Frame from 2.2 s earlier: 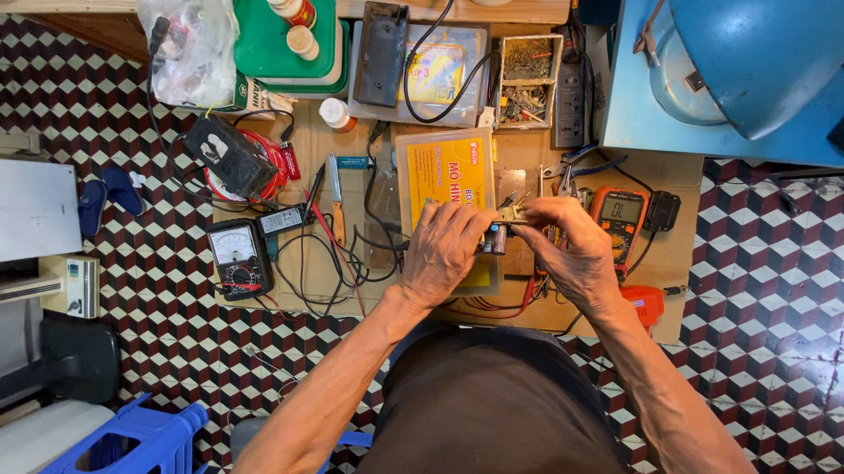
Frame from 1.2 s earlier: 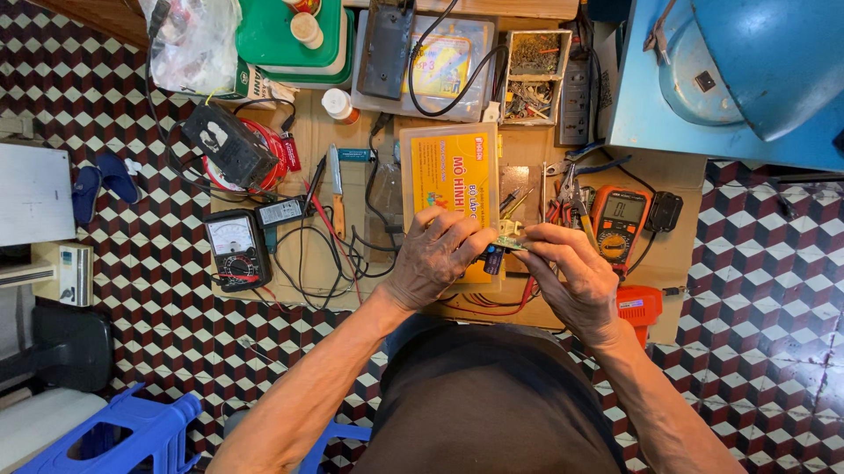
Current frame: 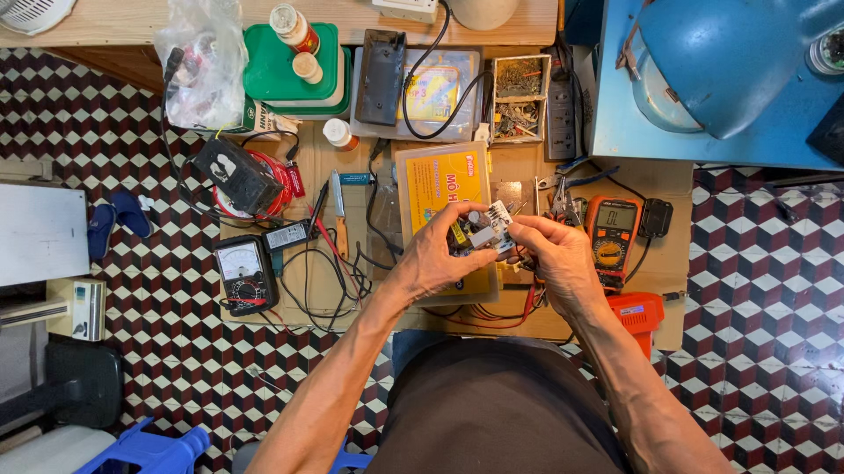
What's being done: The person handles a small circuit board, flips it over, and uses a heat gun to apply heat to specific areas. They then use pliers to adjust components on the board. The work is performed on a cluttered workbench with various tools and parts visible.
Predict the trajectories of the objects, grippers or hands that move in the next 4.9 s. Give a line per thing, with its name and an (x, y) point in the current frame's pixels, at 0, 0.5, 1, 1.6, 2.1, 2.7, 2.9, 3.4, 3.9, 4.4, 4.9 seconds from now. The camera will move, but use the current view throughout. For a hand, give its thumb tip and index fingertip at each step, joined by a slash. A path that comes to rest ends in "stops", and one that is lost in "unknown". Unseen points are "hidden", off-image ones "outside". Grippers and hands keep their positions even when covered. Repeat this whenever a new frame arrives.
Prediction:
small green circuit board: (480, 234) (482, 231) (481, 232) (472, 246) (475, 244) (480, 245) (480, 245) (474, 243) (465, 224) (458, 230) (455, 231)
left hand: (494, 257)/(484, 208) (501, 258)/(487, 206) (499, 256)/(485, 208) (481, 213)/(483, 209) (482, 216)/(486, 208) (492, 226)/(495, 202) (490, 227)/(492, 207) (478, 219)/(484, 207) (453, 220)/(451, 203) (437, 225)/(436, 212) (438, 229)/(434, 214)
right hand: (517, 229)/(508, 223) (517, 232)/(508, 222) (516, 236)/(507, 225) (517, 236)/(508, 227) (518, 237)/(508, 228) (523, 238)/(512, 230) (522, 239)/(511, 231) (506, 244)/(500, 230) (472, 249)/(474, 223) (452, 253)/(456, 230) (449, 254)/(453, 232)

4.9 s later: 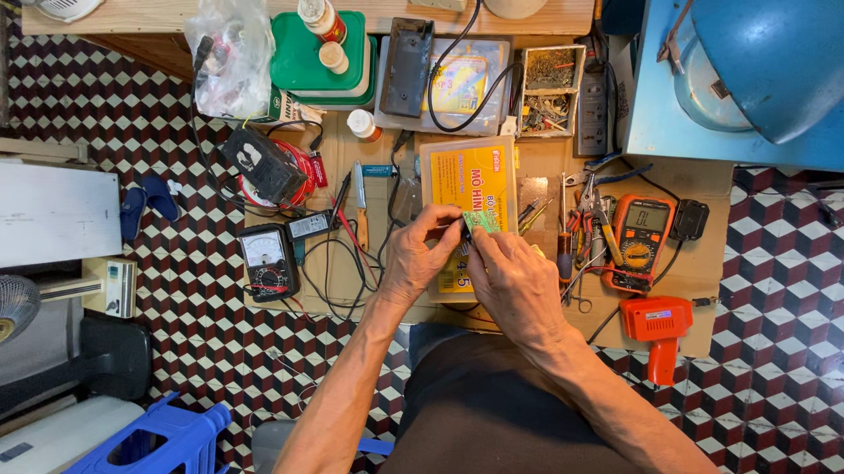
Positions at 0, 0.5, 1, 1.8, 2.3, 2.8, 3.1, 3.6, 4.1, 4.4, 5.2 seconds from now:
left hand: (460, 226)/(457, 211) (447, 219)/(449, 209) (440, 214)/(446, 205) (464, 210)/(472, 208) (462, 212)/(471, 210) (461, 212)/(470, 210) (460, 212)/(464, 208) (460, 213)/(468, 210) (466, 209)/(471, 210) (452, 200)/(461, 194) (483, 222)/(466, 187)
right hand: (472, 253)/(477, 232) (495, 241)/(502, 205) (481, 265)/(479, 207) (492, 270)/(493, 231) (489, 274)/(488, 235) (488, 275)/(489, 232) (487, 278)/(492, 229) (488, 277)/(496, 228) (489, 268)/(495, 231) (485, 264)/(501, 227) (480, 271)/(501, 229)

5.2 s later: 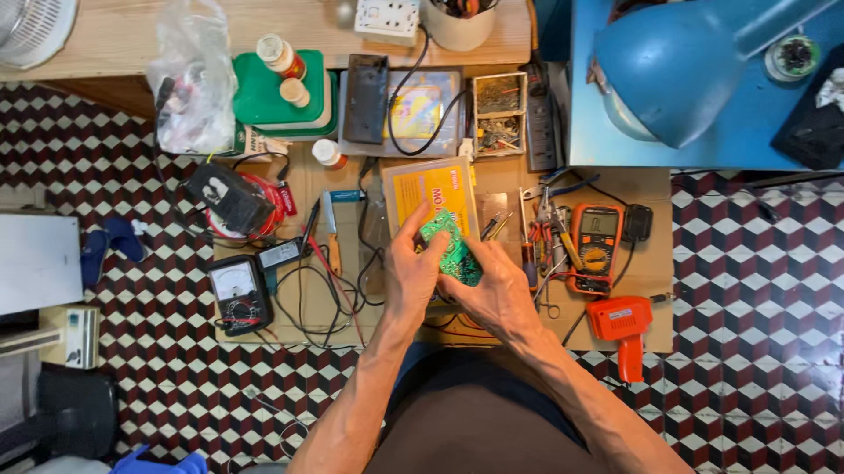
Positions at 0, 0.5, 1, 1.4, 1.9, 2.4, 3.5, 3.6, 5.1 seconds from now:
small green circuit board: (451, 248) (449, 260) (461, 263) (467, 262) (467, 262) (469, 264) (470, 262) (469, 262) (440, 267)
left hand: (443, 234)/(426, 202) (443, 238)/(445, 217) (460, 238)/(460, 217) (468, 237)/(470, 215) (470, 236)/(474, 214) (473, 239)/(475, 215) (472, 236)/(478, 215) (469, 235)/(476, 214) (437, 241)/(444, 218)
right hand: (445, 282)/(462, 239) (490, 229)/(485, 221) (484, 217)/(480, 219) (491, 217)/(488, 218) (494, 219)/(490, 220) (493, 221)/(490, 221) (502, 231)/(494, 220) (501, 228)/(493, 218) (648, 296)/(643, 290)

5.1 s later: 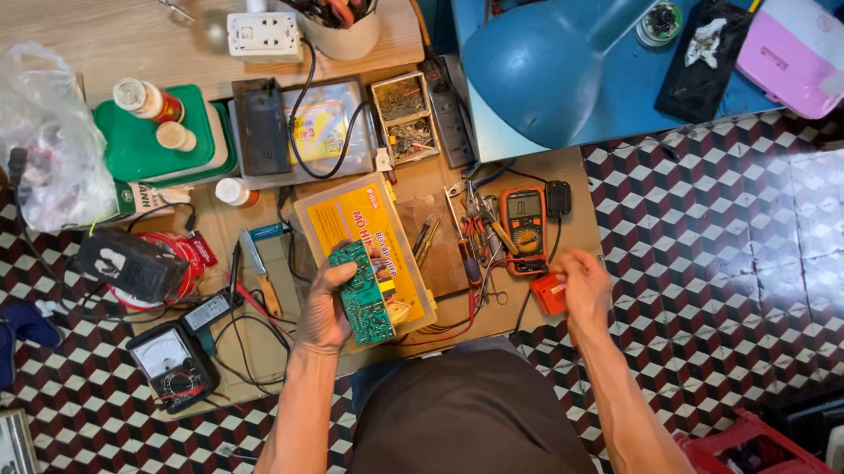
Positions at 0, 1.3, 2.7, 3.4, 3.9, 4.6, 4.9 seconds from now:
small green circuit board: (360, 292) (339, 295) (344, 313) (259, 358) (224, 354) (183, 364) (243, 354)
orange soldering gun: (551, 294) (437, 150) (418, 96) (378, 269) (389, 272) stops
solder wire spool: hidden hidden (295, 229) (295, 229) (295, 229) (270, 275) (486, 188)
left hand: (348, 269)/(352, 241) (326, 270)/(331, 245) (327, 289)/(338, 263) (235, 342)/(244, 313) (203, 334)/(214, 304) (162, 338)/(184, 303) (224, 328)/(245, 289)
right hand: (565, 255)/(561, 251) (430, 178)/(428, 166) (405, 128)/(414, 139) (400, 289)/(393, 242) (301, 282)/(314, 256) (249, 292)/(283, 258) (463, 193)/(509, 163)

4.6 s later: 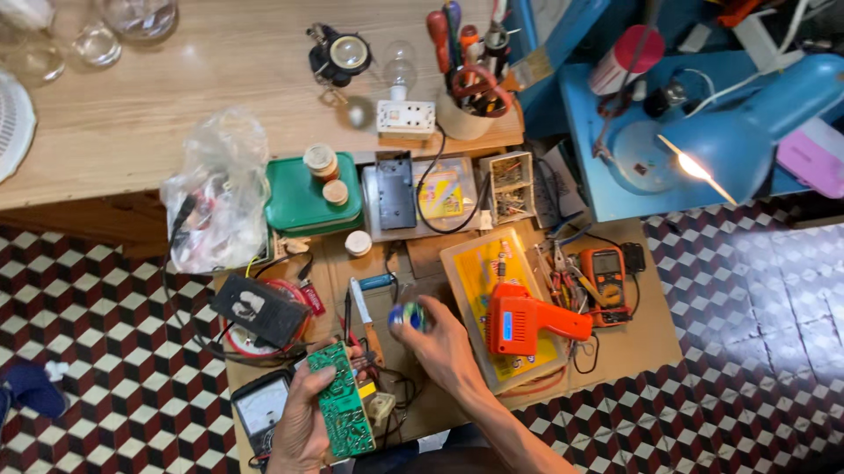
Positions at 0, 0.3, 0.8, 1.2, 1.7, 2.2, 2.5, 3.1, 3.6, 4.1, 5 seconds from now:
small green circuit board: (340, 400) (415, 383) (496, 390) (510, 387) (524, 380) (530, 387) (522, 374) (539, 359) (540, 343) (541, 346) (534, 344)
orange soldering gun: (520, 320) (520, 320) (520, 320) (520, 320) (520, 320) (520, 320) (511, 313) (617, 292) (656, 261) (639, 257) (545, 204)
solder wire spool: (410, 317) (616, 242) (618, 195) (618, 195) (618, 195) (610, 190) stops
left hand: (330, 370)/(335, 341) (407, 355)/(409, 324) (489, 362)/(478, 330) (502, 363)/(486, 330) (518, 354)/(503, 322) (521, 364)/(507, 331) (514, 352)/(500, 320) (534, 333)/(523, 305) (536, 320)/(529, 296) (536, 324)/(530, 298) (527, 322)/(520, 300)
right hand: (399, 330)/(418, 303) (603, 244)/(631, 225) (622, 235)/(624, 222) (607, 214)/(609, 216) (610, 206)/(608, 211) (612, 191)/(601, 197) (562, 333)/(552, 286) (616, 311)/(633, 289) (631, 283)/(633, 268) (615, 278)/(620, 263) (529, 220)/(532, 234)

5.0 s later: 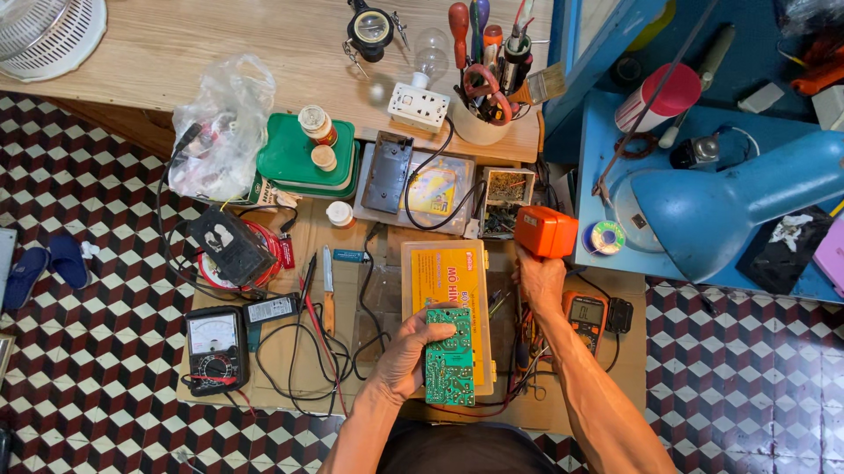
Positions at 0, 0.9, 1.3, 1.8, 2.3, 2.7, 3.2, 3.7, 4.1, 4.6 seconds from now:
small green circuit board: (448, 355) (448, 358) (455, 363) (459, 368) (459, 368) (458, 370) (459, 369) (461, 368) (461, 350) (458, 346)
orange soldering gun: (545, 233) (543, 246) (584, 334) (636, 338) (634, 343) (633, 337) (636, 341) (639, 347) (648, 384) (602, 379)
left hand: (449, 331)/(455, 309) (449, 332)/(455, 310) (456, 337)/(463, 313) (462, 342)/(469, 317) (461, 343)/(467, 318) (461, 344)/(468, 319) (462, 344)/(470, 321) (464, 342)/(471, 317) (462, 326)/(466, 301) (457, 322)/(463, 299)
right hand: (518, 243)/(519, 258) (523, 263)/(526, 257) (553, 349)/(569, 335) (589, 343)/(621, 327) (588, 344)/(595, 335) (587, 340)/(620, 320) (587, 341)/(620, 322) (590, 341)/(597, 333) (591, 384)/(590, 367) (554, 397)/(550, 385)

